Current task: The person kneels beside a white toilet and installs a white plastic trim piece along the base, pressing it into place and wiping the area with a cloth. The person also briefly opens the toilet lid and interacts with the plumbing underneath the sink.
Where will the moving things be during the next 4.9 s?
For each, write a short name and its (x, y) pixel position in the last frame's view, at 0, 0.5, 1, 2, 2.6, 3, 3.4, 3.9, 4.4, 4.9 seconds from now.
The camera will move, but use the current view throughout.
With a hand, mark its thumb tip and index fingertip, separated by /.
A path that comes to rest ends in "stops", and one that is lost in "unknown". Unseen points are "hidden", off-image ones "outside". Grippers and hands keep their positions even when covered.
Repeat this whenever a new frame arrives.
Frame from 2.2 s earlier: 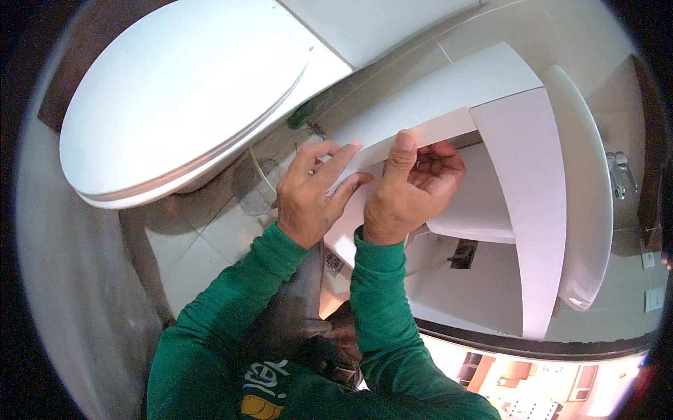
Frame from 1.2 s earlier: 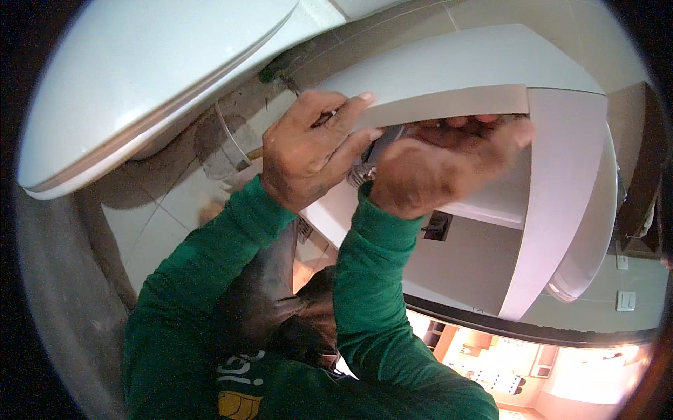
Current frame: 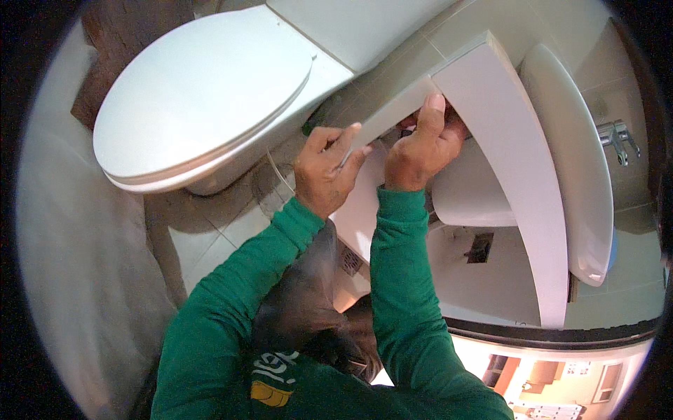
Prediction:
white plastic trim strip: (376, 123) (365, 129) (373, 120) (372, 123) (356, 140) (348, 131) (348, 117) (346, 117) (338, 128) (342, 132)
left hand: (367, 152)/(359, 126) (352, 151)/(352, 128) (361, 149)/(352, 123) (361, 149)/(352, 122) (350, 161)/(341, 134) (340, 161)/(331, 137) (335, 157)/(326, 135) (334, 160)/(326, 135) (323, 164)/(319, 143) (329, 167)/(323, 145)
right hand: (435, 97)/(437, 95) (403, 81)/(424, 82) (431, 110)/(419, 106) (419, 82)/(426, 86) (373, 98)/(433, 79) (374, 149)/(395, 130) (352, 135)/(362, 134) (349, 132)/(360, 135) (337, 152)/(346, 149) (344, 150)/(355, 148)

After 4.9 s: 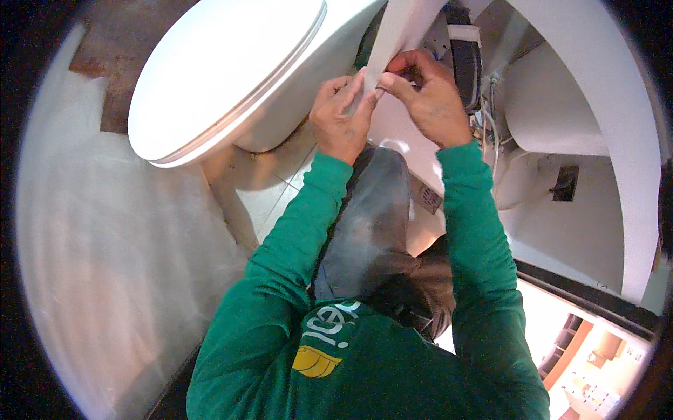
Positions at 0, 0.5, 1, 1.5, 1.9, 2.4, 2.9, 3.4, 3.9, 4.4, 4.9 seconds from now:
white plastic trim strip: (380, 55) (389, 52) (373, 56) (380, 61) (382, 63) (383, 66) (381, 68) (385, 76) (375, 84) (384, 81) (381, 83)
left hand: (378, 95)/(363, 74) (382, 97)/(367, 75) (373, 95)/(357, 76) (374, 104)/(361, 83) (370, 112)/(362, 87) (370, 117)/(363, 91) (368, 120)/(358, 101) (371, 121)/(363, 98) (363, 128)/(358, 111) stops
right hand: (384, 72)/(398, 69) (392, 49)/(417, 49) (382, 45)/(408, 46) (374, 78)/(397, 76) (368, 88)/(391, 87) (368, 93)/(389, 91) (368, 95)/(387, 92) (375, 115)/(384, 100) (376, 110)/(381, 101) (367, 108)/(383, 103) (365, 106)/(384, 101)

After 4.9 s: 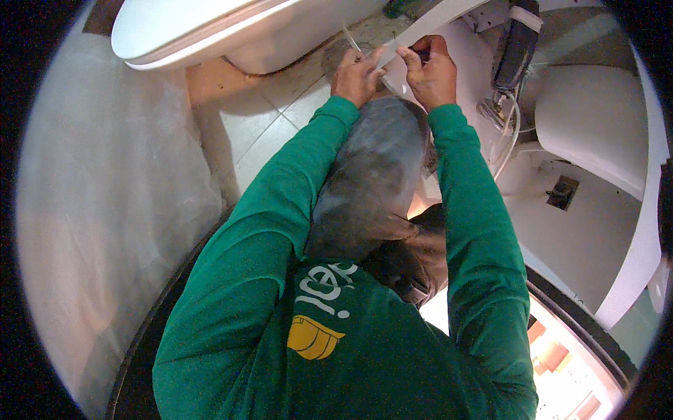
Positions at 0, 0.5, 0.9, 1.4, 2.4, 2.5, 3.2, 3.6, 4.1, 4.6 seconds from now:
white plastic trim strip: (419, 29) (429, 23) (420, 27) (388, 18) outside outside (380, 5) (373, 3) outside (390, 9)
left hand: (384, 73)/(379, 53) (384, 73)/(383, 48) (380, 69)/(369, 48) (371, 66)/(363, 58) (398, 36)/(388, 28) (389, 41)/(381, 33) (374, 54)/(365, 51) (357, 57)/(351, 59) (354, 53)/(349, 57) (375, 65)/(363, 53)
right hand: (398, 46)/(418, 48) (397, 47)/(419, 46) (455, 111)/(468, 110) (475, 231)/(478, 234) (478, 266)/(474, 268) (478, 268)/(475, 269) (608, 332)/(605, 330) (601, 307)/(602, 304) (600, 307)/(600, 300) (604, 299)/(603, 299)

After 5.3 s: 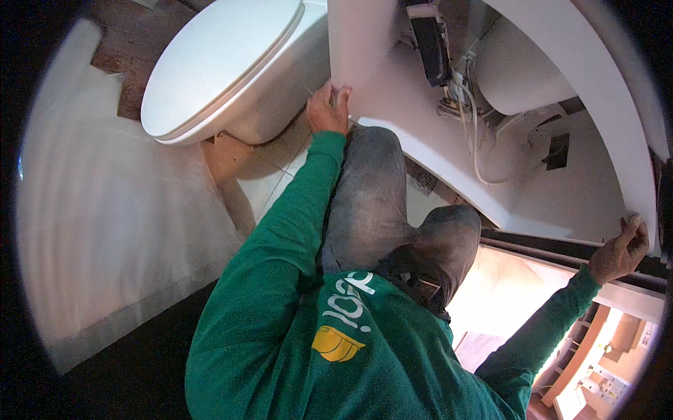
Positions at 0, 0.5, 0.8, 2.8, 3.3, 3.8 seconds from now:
white plastic trim strip: (335, 55) (333, 58) (334, 63) (320, 52) (317, 45) (320, 32)
left hand: (345, 95)/(334, 88) (346, 92)/(333, 82) (341, 112)/(328, 100) (331, 87)/(315, 81) (321, 77)/(312, 75) (328, 65)/(306, 68)

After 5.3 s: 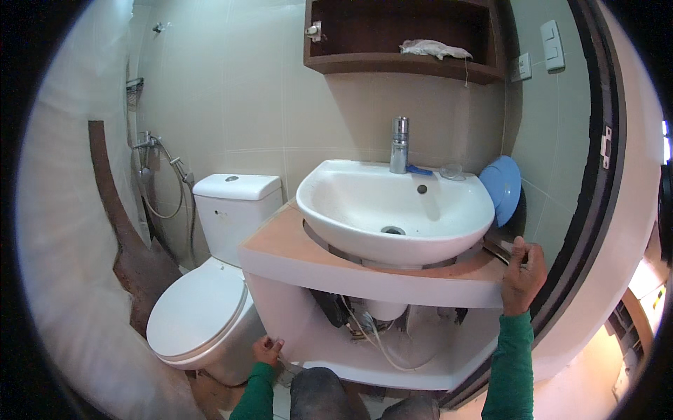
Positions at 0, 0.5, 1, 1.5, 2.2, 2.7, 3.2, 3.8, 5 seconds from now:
crumpled white cloth: (433, 48) (433, 48) (419, 112) (373, 263) (321, 338) (280, 334) (286, 356) (295, 363) (254, 344)
left hand: (282, 341)/(278, 338) (285, 346)/(282, 344) (287, 345)/(280, 340) (224, 317)/(204, 295) (222, 329)/(205, 310) (223, 328)/(205, 309) (223, 328)/(205, 307) (221, 329)/(205, 310) (215, 330)/(199, 312)
right hand: (518, 243)/(523, 249) (475, 77)/(470, 49) unknown

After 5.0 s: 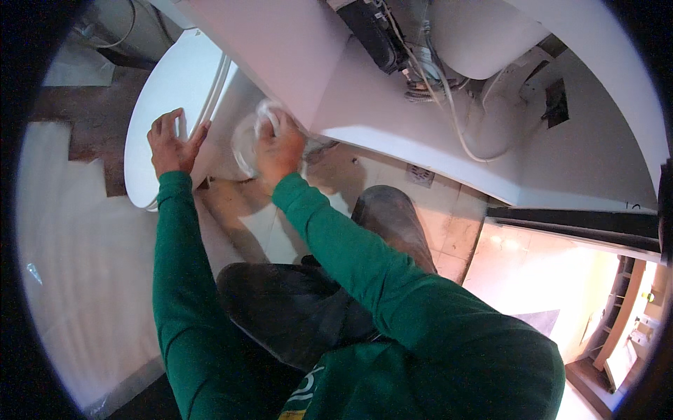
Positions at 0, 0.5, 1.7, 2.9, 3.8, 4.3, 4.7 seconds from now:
crumpled white cloth: (263, 120) (316, 106) (313, 127) (303, 118) (302, 118) (301, 119) (309, 124)
right hand: (275, 123)/(282, 114) (315, 105)/(323, 97) (313, 107)/(326, 104) (299, 99)/(313, 93) (300, 100)/(311, 95) (299, 102)/(311, 99) (305, 109)/(315, 107)

